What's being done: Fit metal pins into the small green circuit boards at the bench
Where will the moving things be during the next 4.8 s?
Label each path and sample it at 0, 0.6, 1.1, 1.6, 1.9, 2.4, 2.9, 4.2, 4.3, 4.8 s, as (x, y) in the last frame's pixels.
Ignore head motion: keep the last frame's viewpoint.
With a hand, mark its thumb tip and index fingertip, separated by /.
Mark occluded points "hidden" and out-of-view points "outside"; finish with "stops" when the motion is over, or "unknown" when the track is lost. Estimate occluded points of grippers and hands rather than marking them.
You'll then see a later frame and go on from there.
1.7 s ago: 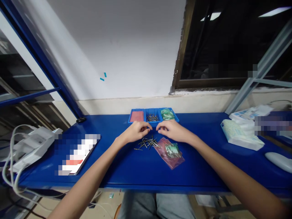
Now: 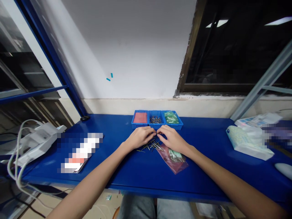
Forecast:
left hand: (155, 135)/(155, 135) (154, 134)/(156, 132) (155, 133)/(156, 132) (156, 131)/(157, 126) (155, 132)/(157, 131) (156, 132)/(158, 130) (155, 132)/(156, 131) (150, 137)/(152, 138) (148, 137)/(151, 139) (152, 133)/(154, 135)

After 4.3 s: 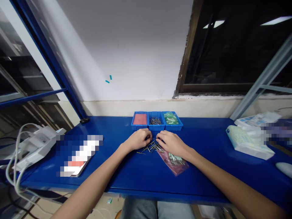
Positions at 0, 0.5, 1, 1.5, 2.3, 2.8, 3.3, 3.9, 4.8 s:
left hand: (149, 139)/(151, 140) (152, 135)/(154, 136) (155, 135)/(155, 135) (155, 134)/(156, 133) (155, 133)/(157, 132) (155, 133)/(158, 130) (155, 132)/(158, 130) (158, 133)/(156, 133) (155, 136)/(155, 136)
right hand: (158, 139)/(158, 141) (159, 135)/(158, 137) (159, 135)/(160, 137) (156, 136)/(157, 139) (158, 133)/(158, 137) (159, 130)/(158, 133) (159, 134)/(157, 136) (161, 128)/(157, 131) (160, 131)/(159, 134)

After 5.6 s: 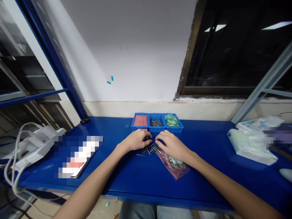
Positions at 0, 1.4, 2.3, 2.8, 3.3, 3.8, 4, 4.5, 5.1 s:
thin metal pin: hidden (147, 140) (157, 135) stops
left hand: (151, 141)/(152, 139) (147, 144)/(147, 145) (156, 135)/(158, 131) (156, 137)/(157, 137) (155, 135)/(157, 129) (155, 136)/(156, 137) (157, 136)/(157, 134) (156, 135)/(156, 134) (155, 134)/(158, 131)
right hand: (157, 142)/(157, 144) (157, 139)/(157, 142) (156, 138)/(158, 141) (159, 131)/(160, 139) (157, 138)/(157, 140) (157, 135)/(159, 141) (158, 135)/(158, 137) (159, 133)/(158, 136) (157, 136)/(156, 139)

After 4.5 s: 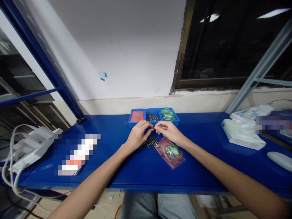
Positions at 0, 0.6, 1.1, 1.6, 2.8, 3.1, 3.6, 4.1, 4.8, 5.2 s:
thin metal pin: (154, 128) (153, 128) (155, 130) (157, 131) (154, 128) (154, 128) (157, 116) hidden hidden hidden
left hand: (153, 129)/(153, 128) (152, 128)/(155, 126) (155, 135)/(157, 136) (158, 134)/(159, 134) (152, 129)/(153, 129) (154, 128)/(153, 128) (147, 125)/(148, 119) (146, 127)/(149, 125) (147, 130)/(149, 130) (145, 130)/(148, 129)
right hand: (155, 127)/(155, 130) (154, 130)/(153, 133) (154, 126)/(158, 135) (156, 122)/(160, 135) (156, 127)/(155, 130) (156, 129)/(155, 130) (159, 115)/(157, 117) (156, 132)/(156, 134) (154, 136)/(155, 138) (154, 136)/(155, 139)

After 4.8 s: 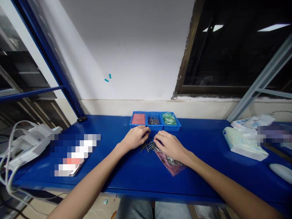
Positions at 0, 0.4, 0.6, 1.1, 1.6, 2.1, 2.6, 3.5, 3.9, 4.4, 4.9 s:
thin metal pin: hidden hidden hidden hidden hidden hidden (142, 143) (155, 135) (155, 134) (155, 131) (156, 134)
left hand: (148, 134)/(150, 134) (146, 133)/(148, 133) (146, 135)/(149, 135) (140, 139)/(148, 140) (141, 145)/(147, 141) (143, 145)/(146, 143) (142, 144)/(143, 144) (153, 133)/(156, 133) (152, 133)/(155, 132) (153, 133)/(155, 132) (157, 134)/(154, 133)
right hand: (155, 140)/(155, 142) (155, 140)/(155, 143) (155, 140)/(155, 143) (156, 139)/(156, 142) (156, 140)/(156, 143) (155, 141)/(155, 143) (155, 140)/(156, 143) (157, 137)/(155, 140) (156, 136)/(156, 140) (157, 135)/(155, 133) (157, 135)/(156, 137)

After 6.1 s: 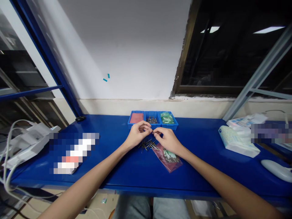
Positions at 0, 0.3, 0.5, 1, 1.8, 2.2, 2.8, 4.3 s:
left hand: (152, 131)/(151, 127) (152, 132)/(154, 130) (152, 131)/(153, 131) (153, 131)/(152, 127) (146, 129)/(149, 128) (148, 137)/(149, 137) (148, 139)/(148, 141) (151, 131)/(153, 133)

